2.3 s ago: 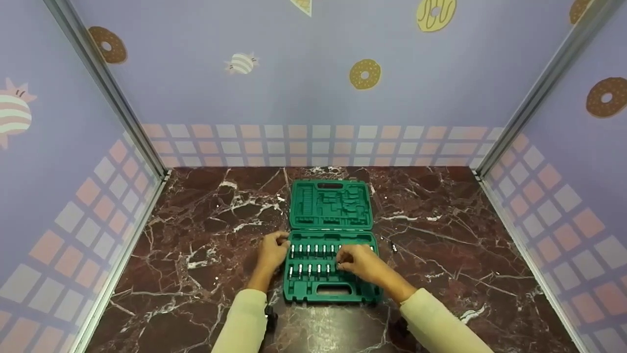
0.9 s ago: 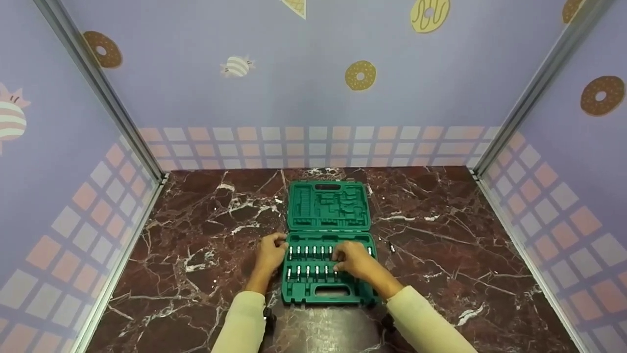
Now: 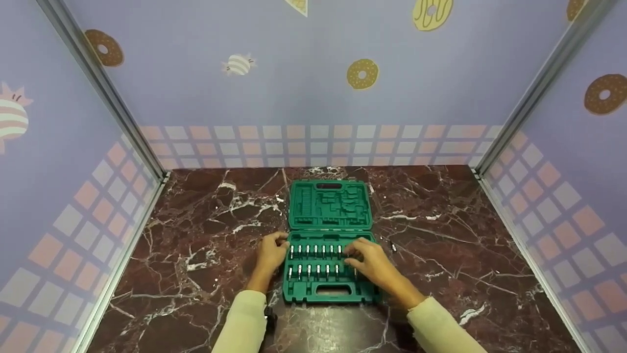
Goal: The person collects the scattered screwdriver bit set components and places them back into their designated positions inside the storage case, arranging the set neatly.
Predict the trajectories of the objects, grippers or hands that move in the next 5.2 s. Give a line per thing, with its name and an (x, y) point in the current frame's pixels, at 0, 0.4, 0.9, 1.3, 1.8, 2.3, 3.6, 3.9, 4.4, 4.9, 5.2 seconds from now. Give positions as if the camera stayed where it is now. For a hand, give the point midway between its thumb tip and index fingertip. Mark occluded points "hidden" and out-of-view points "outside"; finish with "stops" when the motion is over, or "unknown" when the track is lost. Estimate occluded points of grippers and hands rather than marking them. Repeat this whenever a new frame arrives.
silver screwdriver bit socket: (393, 246) (393, 246) (393, 246) (393, 246) (393, 247) (393, 246) (375, 250) (361, 255) (350, 266) (345, 269) (345, 270)
right hand: (341, 253) (355, 245) (376, 237) (384, 238) (388, 243) (389, 243) (368, 246) (355, 253) (343, 263) stops

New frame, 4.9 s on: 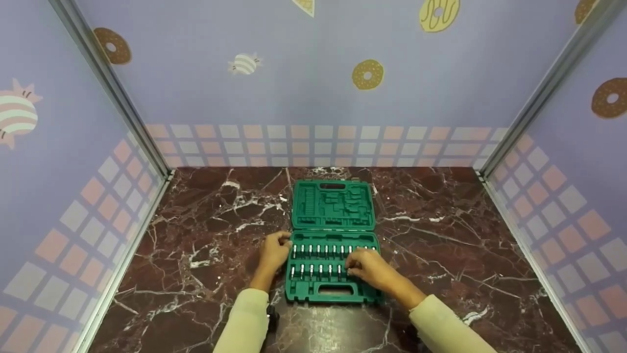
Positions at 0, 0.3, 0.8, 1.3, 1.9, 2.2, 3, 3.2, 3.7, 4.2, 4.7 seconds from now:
left hand: (289, 234) (288, 234) (288, 234) (289, 234) (286, 225) (284, 211) (288, 202) (292, 205) (292, 204) stops
right hand: (343, 266) (343, 264) (344, 262) (345, 261) (352, 239) (365, 219) (368, 208) (367, 209) (368, 207) (373, 205) (378, 205)

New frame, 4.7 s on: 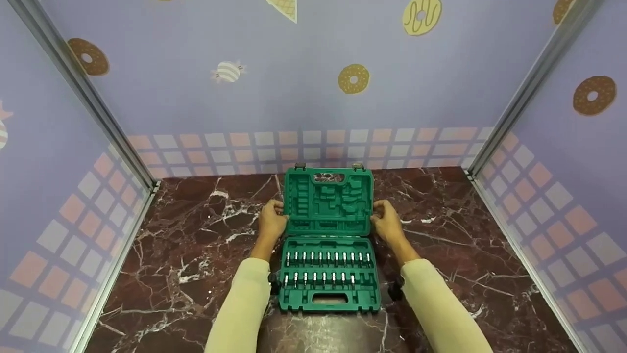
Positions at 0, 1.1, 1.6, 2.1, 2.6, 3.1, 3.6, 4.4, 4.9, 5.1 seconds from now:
green plastic tool case: (328, 240) (330, 245) (330, 248) (329, 246) (331, 245) (330, 248) stops
left hand: (282, 207) (281, 200) (280, 202) (280, 205) (279, 205) (282, 212) (282, 210) (285, 233) (289, 249) (291, 253)
right hand: (369, 209) (373, 199) (373, 204) (373, 206) (376, 205) (377, 210) (377, 214) (377, 227) (374, 239) (374, 244)

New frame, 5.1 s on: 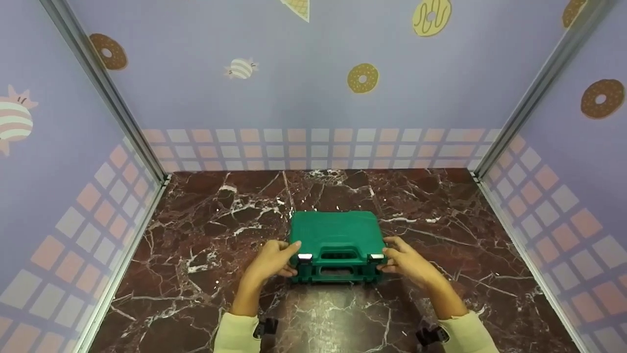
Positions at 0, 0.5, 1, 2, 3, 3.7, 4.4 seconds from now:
left hand: (297, 246) (300, 252) (300, 266) (294, 260) (306, 258) stops
right hand: (379, 240) (377, 249) (375, 257) (373, 260) (366, 259) stops

